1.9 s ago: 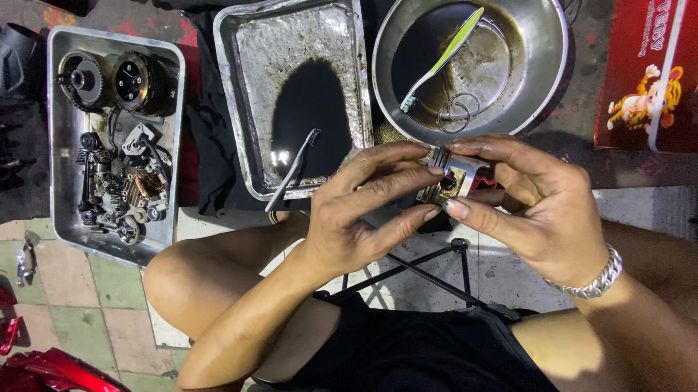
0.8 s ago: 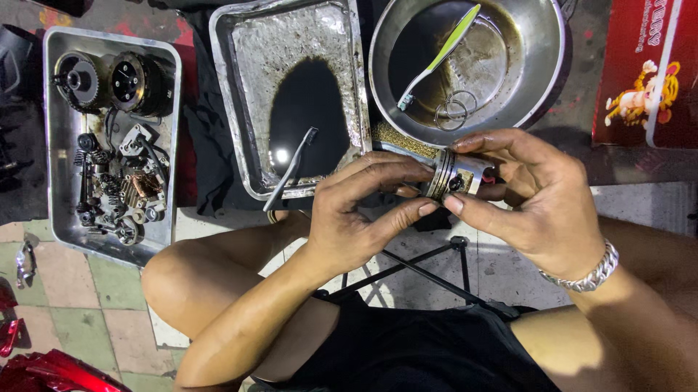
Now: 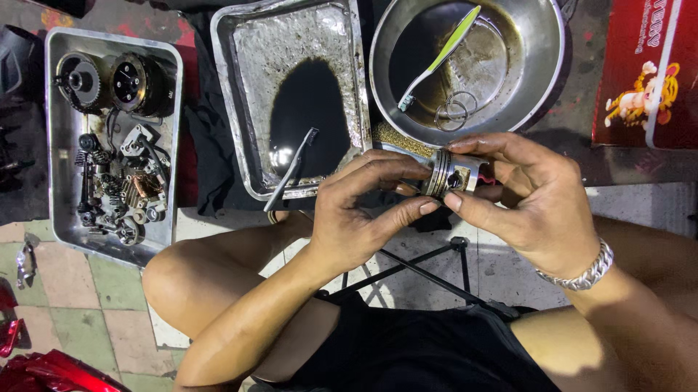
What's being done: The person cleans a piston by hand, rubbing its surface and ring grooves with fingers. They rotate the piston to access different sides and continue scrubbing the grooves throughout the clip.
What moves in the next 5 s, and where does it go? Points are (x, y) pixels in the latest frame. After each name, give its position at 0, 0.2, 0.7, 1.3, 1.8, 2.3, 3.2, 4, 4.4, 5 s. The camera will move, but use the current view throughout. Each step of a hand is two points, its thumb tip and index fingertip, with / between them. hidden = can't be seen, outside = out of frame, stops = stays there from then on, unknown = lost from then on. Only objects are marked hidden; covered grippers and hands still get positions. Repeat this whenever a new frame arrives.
metal engine piston: (457, 177) (456, 176) (457, 171) (449, 165) (448, 166) (450, 167) (449, 165) (451, 166) (448, 171) (449, 174)
left hand: (432, 207)/(423, 173) (432, 207)/(423, 173) (439, 206)/(434, 187) (429, 202)/(425, 182) (429, 200)/(425, 183) (432, 204)/(428, 184) (430, 203)/(426, 181) (423, 193)/(416, 173) (421, 198)/(413, 180) (424, 195)/(417, 182)
right hand: (451, 201)/(457, 150) (450, 203)/(457, 150) (452, 195)/(461, 148) (447, 193)/(459, 146) (444, 192)/(457, 147) (446, 193)/(455, 146) (443, 195)/(453, 140) (438, 199)/(458, 138) stops

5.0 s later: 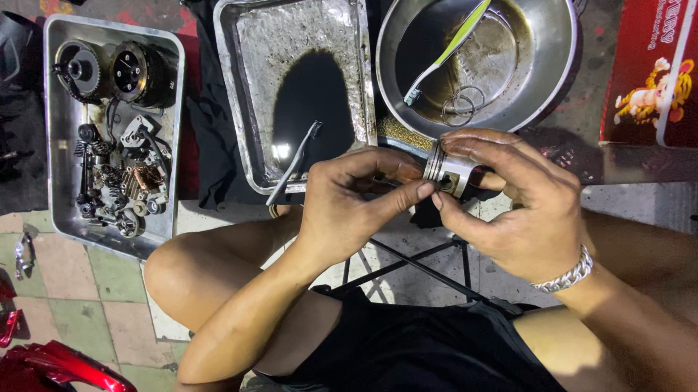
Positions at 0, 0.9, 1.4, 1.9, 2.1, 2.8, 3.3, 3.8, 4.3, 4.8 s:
left hand: (426, 190)/(419, 178) (421, 194)/(416, 175) (418, 197)/(414, 175) (417, 201)/(415, 179) (418, 201)/(415, 182) (424, 200)/(422, 180) (427, 206)/(422, 154) (427, 210)/(423, 167) (428, 205)/(428, 162) (425, 202)/(428, 160)
right hand: (437, 197)/(449, 138) (439, 197)/(450, 142) (444, 201)/(458, 135) (445, 197)/(443, 151) (444, 196)/(443, 152) (449, 194)/(448, 149) (450, 196)/(451, 148) (451, 200)/(455, 152) (455, 194)/(456, 150) (460, 189)/(459, 149)

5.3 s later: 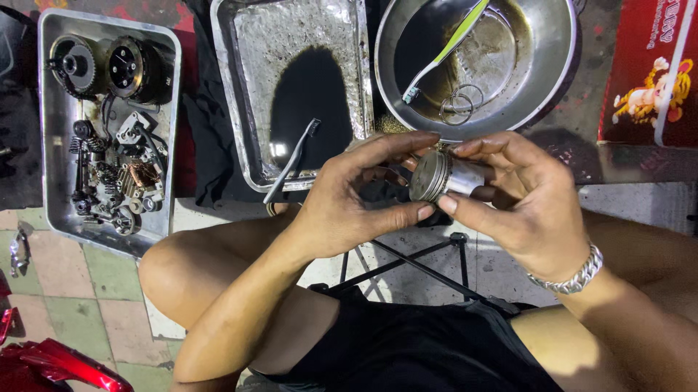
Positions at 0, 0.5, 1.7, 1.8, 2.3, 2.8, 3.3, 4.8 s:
metal engine piston: (445, 179) (446, 182) (444, 159) (446, 157) (439, 158) stops
left hand: (427, 218)/(428, 139) (431, 222)/(435, 147) (407, 189)/(416, 125) (406, 185)/(414, 130) (407, 188)/(414, 135) (409, 184)/(419, 142) (416, 183)/(423, 153) (422, 219)/(411, 128)
right hand: (445, 207)/(455, 155) (455, 193)/(450, 159) (456, 202)/(454, 118) (454, 196)/(453, 114) (448, 194)/(449, 121) (458, 193)/(455, 121) (462, 175)/(453, 125) (465, 185)/(455, 124)

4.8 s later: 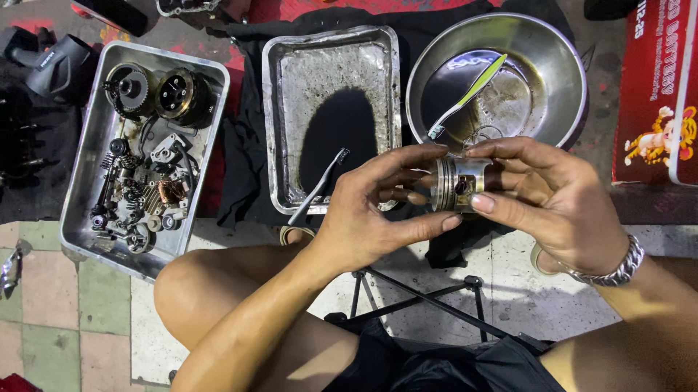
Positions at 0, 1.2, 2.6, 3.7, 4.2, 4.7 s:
metal engine piston: (462, 184) (458, 186) (446, 184) (450, 181) (452, 183) (464, 184)
left hand: (449, 229)/(440, 153) (451, 225)/(441, 155) (453, 216)/(431, 160) (452, 215)/(428, 166) (451, 217)/(429, 166) (452, 220)/(434, 174)
right hand: (483, 204)/(473, 155) (470, 215)/(468, 154) (470, 209)/(464, 154) (471, 205)/(474, 159) (474, 201)/(476, 156) (472, 214)/(462, 154)

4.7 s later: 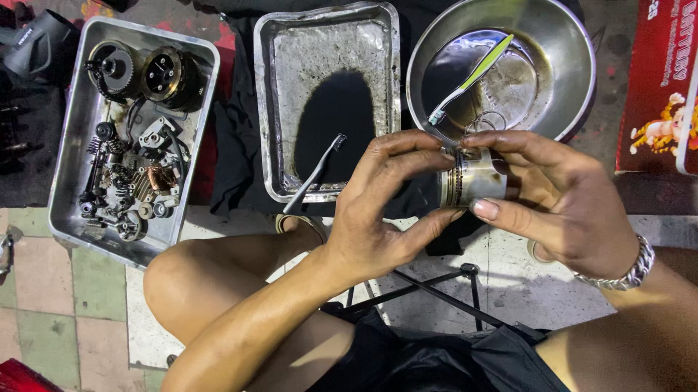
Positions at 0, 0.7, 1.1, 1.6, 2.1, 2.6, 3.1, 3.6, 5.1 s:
metal engine piston: (471, 177) (472, 174) (469, 168) (472, 162) (465, 180) (483, 148) (464, 160) (457, 147) (468, 160)
wavy oil ring expander: hidden hidden (446, 168) (429, 175) (413, 143) (389, 153) hidden hidden hidden
thin dark piston ring: hidden hidden hidden hidden hidden hidden hidden (436, 146) (434, 175)
left hand: (458, 216)/(440, 167) (452, 213)/(437, 157) (436, 194)/(429, 180) (431, 190)/(419, 177) (413, 149)/(403, 139) (388, 155)/(394, 144) (405, 153)/(407, 135) (427, 170)/(421, 154) (427, 176)/(428, 150)
right hand: (478, 210)/(469, 144) (478, 212)/(484, 140) (459, 202)/(499, 144) (467, 192)/(499, 136) (475, 203)/(465, 149) (496, 146)/(490, 128) (474, 175)/(469, 129) (455, 170)/(476, 125) (494, 126)/(457, 154)

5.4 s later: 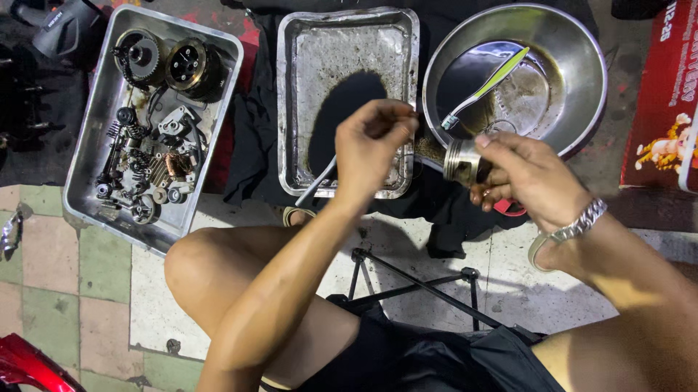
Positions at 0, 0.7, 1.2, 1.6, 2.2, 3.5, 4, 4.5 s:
metal engine piston: (467, 161) (492, 145) (491, 144) (490, 145) (494, 144) (475, 168) (475, 157) (479, 160)
wavy oil ring expander: hidden hidden hidden (400, 164) (469, 168) (460, 171) (455, 181) (461, 177)
thin dark piston ring: (420, 126) (404, 127) stops
left hand: (413, 121)/(410, 111) (400, 123)/(399, 119) (391, 131)/(390, 126) (406, 158)/(400, 152) (446, 170)/(451, 151) (443, 162)/(452, 145) (450, 167)/(456, 151) (446, 159)/(449, 141)
right hand: (479, 140)/(471, 157) (511, 125)/(495, 135) (513, 124)/(495, 137) (516, 127)/(495, 131) (532, 126)/(493, 118) (480, 170)/(466, 145) (503, 145)/(472, 132) (490, 178)/(471, 136)

